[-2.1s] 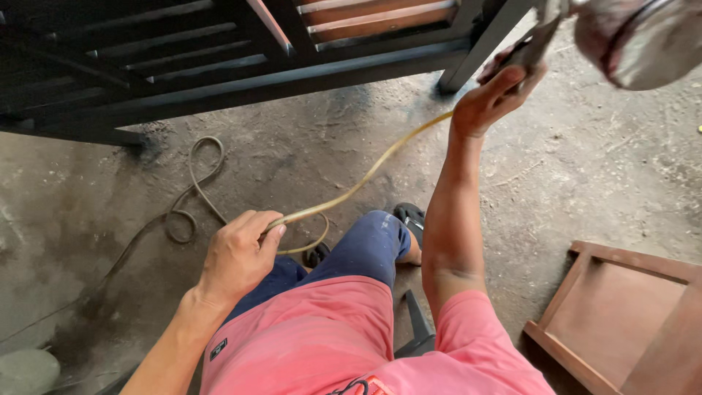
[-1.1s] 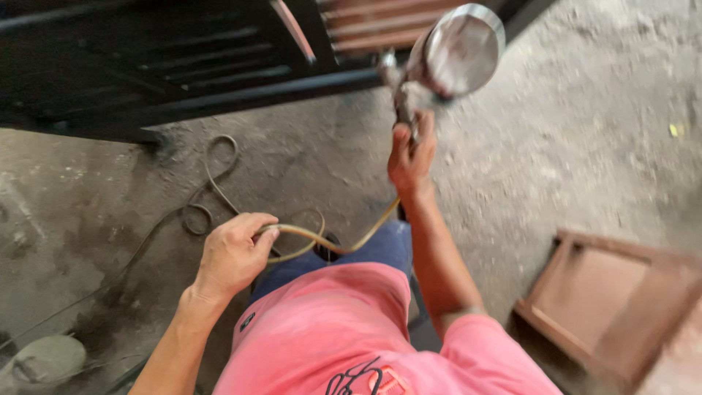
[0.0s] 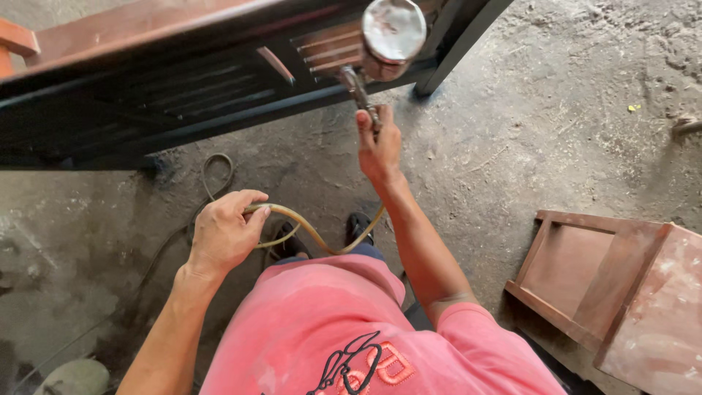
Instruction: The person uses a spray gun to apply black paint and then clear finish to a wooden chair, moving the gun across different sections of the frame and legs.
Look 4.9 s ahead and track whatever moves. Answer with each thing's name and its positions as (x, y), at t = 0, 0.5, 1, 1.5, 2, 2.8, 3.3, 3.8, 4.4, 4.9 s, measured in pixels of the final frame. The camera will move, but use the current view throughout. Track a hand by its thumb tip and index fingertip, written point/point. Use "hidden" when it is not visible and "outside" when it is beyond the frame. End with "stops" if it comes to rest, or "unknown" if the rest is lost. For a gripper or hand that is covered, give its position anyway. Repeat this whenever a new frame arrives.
metal spray gun with paint cup: (371, 68) (466, 42) (395, 61) (335, 84) (433, 45) (378, 57) (345, 62) (467, 41) (454, 60) (440, 66)
long yellow air hose: (287, 213) (292, 199) (285, 206) (293, 206) (300, 196) (295, 196) (300, 196) (305, 188) (307, 188) (321, 176)
left hand: (266, 209)/(263, 197) (265, 199)/(263, 189) (263, 201)/(261, 191) (272, 200)/(271, 188) (279, 193)/(278, 182) (275, 191)/(274, 181) (279, 190)/(278, 180) (283, 185)/(282, 177) (289, 189)/(287, 182) (304, 179)/(303, 174)
right hand: (357, 111)/(367, 114) (438, 75)/(438, 91) (382, 104)/(388, 110) (335, 124)/(343, 124) (415, 83)/(416, 100) (367, 97)/(378, 105) (341, 104)/(354, 107) (439, 71)/(438, 89) (430, 89)/(434, 99) (420, 90)/(426, 102)

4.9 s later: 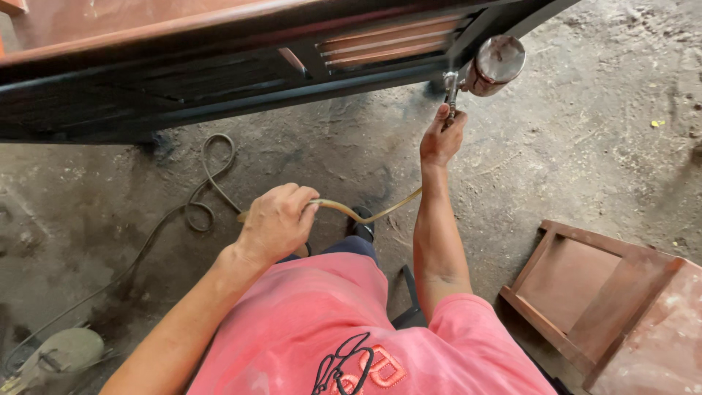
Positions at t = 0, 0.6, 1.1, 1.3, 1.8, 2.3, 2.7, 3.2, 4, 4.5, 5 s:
metal spray gun with paint cup: (467, 81) (450, 91) (393, 135) (380, 119) (376, 94) (389, 89) (415, 80) (354, 101) (404, 141) (443, 177) (386, 181)
long yellow air hose: (333, 205) (340, 196) (322, 218) (332, 220) (402, 199) (434, 204) (428, 222) (424, 230) (319, 267) (299, 238) (301, 201)
left hand: (315, 207)/(314, 201) (323, 197)/(322, 192) (306, 215)/(303, 209) (317, 213)/(316, 212) (391, 205)/(388, 206) (424, 216)/(420, 219) (417, 235)/(410, 232) (418, 240)/(408, 240) (309, 268)/(300, 267) (287, 231)/(282, 228) (337, 212)/(334, 208)
right hand: (444, 106)/(447, 117) (432, 110)/(430, 121) (391, 175)/(388, 150) (384, 149)/(381, 128) (390, 117)/(396, 102) (405, 116)/(408, 102) (427, 115)/(421, 87) (373, 126)/(379, 111) (406, 184)/(404, 170) (425, 219)/(425, 203) (379, 203)/(383, 190)

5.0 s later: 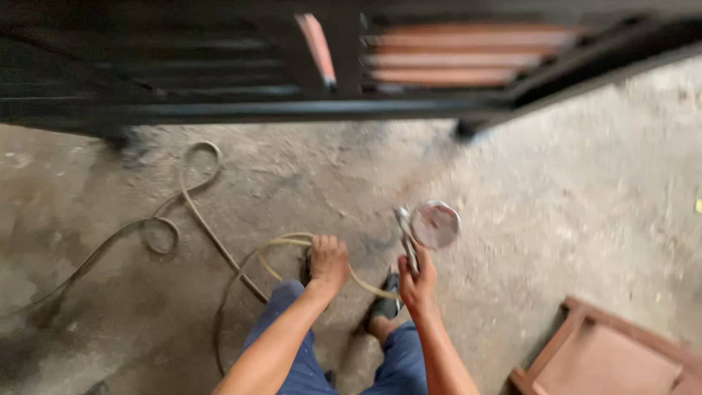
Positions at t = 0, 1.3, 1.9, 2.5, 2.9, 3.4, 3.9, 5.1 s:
metal spray gun with paint cup: (417, 230) (443, 153) (452, 139) (460, 157) (401, 159) (498, 170) (404, 153) (407, 144)
long yellow air hose: (298, 236) (372, 171) (385, 179) (374, 177) (367, 179) (381, 181) (376, 177) (393, 179)
left hand: (343, 257)/(340, 251) (369, 160)/(360, 156) (384, 173)/(374, 165) (373, 164)/(366, 158) (368, 166)/(361, 160) (379, 171)/(371, 166) (377, 166)/(369, 161) (393, 171)/(384, 164)
right hand: (404, 259)/(410, 242) (429, 186)/(427, 181) (450, 162)/(444, 172) (443, 184)/(441, 180) (393, 195)/(397, 184) (473, 188)/(474, 182) (396, 189)/(399, 181) (410, 166)/(414, 168)

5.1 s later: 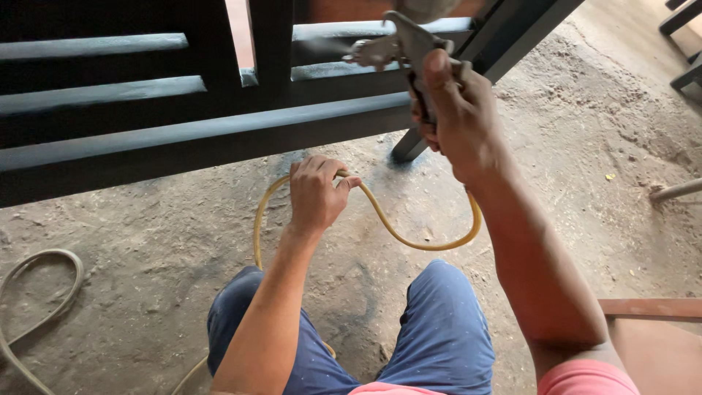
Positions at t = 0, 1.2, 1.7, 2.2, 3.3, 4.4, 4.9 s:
metal spray gun with paint cup: (415, 42) (486, 60) (418, 99) (542, 87) (553, 63) outside (575, 5)
long yellow air hose: (366, 191) (362, 202) (340, 203) (363, 205) (368, 192) (383, 186) (392, 192)
left hand: (363, 180)/(346, 173) (358, 189)/(345, 179) (335, 187)/(328, 179) (359, 198)/(347, 182) (361, 182)/(349, 169) (379, 182)/(360, 167) (389, 190)/(371, 173)
right hand: (440, 62)/(423, 107) (497, 91)/(470, 116) (413, 162)/(398, 157) (521, 129)/(501, 129) (546, 108)/(515, 112) outside/(508, 46) outside/(571, 37)

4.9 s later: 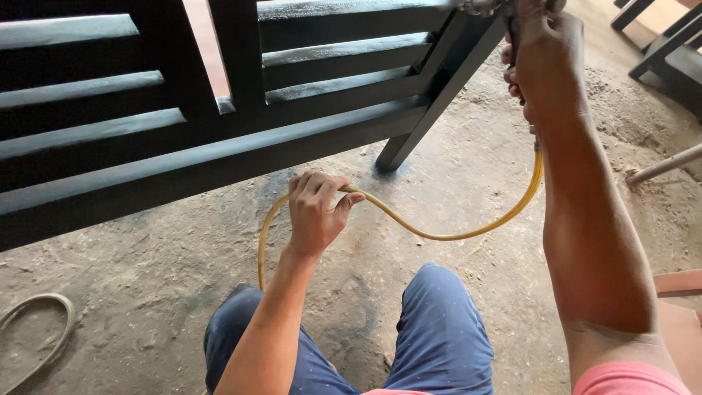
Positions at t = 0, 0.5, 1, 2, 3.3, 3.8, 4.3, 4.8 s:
metal spray gun with paint cup: (509, 13) (453, 17) (399, 84) (380, 72) (341, 23) (361, 116) (474, 67) (515, 31)
long yellow air hose: (371, 199) (350, 197) (312, 203) (328, 202) (345, 202) (342, 214) (339, 202) (351, 202)
left hand: (367, 197)/(349, 183) (344, 191)/(326, 179) (303, 195)/(291, 188) (323, 194)/(307, 187) (341, 199)/(321, 195) (339, 204)/(324, 200) (333, 194)/(317, 186) (344, 196)/(326, 186)
right hand: outside/(511, 41) (473, 42)/(447, 80) (392, 146)/(379, 138) (402, 144)/(394, 140) (388, 106)/(380, 101) (382, 178)/(364, 164) (466, 127)/(445, 122) (520, 79)/(484, 100)

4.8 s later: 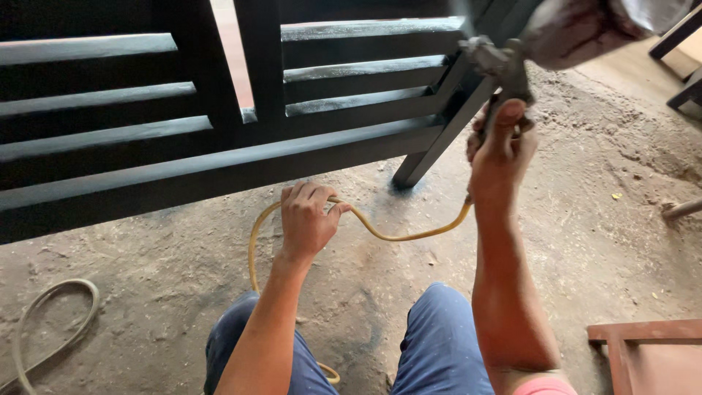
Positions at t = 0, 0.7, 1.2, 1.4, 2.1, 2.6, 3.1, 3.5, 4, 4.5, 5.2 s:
metal spray gun with paint cup: (520, 57) (484, 13) outside outside (383, 64) (497, 55) (520, 35) (387, 43) (559, 28) outside (610, 7)
long yellow air hose: (358, 214) (362, 209) (389, 214) (384, 211) (341, 203) (344, 202) (344, 199) (339, 197) (358, 202) (375, 205) (347, 195)
left hand: (351, 207)/(334, 197) (355, 202)/(336, 191) (384, 213)/(362, 198) (379, 211)/(357, 195) (336, 196)/(319, 188) (338, 198)/(323, 189) (338, 197)/(325, 188) (333, 192)/(318, 184) (353, 200)/(336, 190) (371, 204)/(352, 193) (344, 193)/(324, 184)
right hand: (523, 102)/(490, 121) (512, 52)/(467, 86) outside/(587, 36) outside/(549, 43) (398, 139)/(375, 122) (478, 113)/(458, 115) (505, 93)/(484, 93) (411, 129)/(393, 110) (550, 81)/(510, 96) outside/(527, 59) (597, 69)/(536, 86)

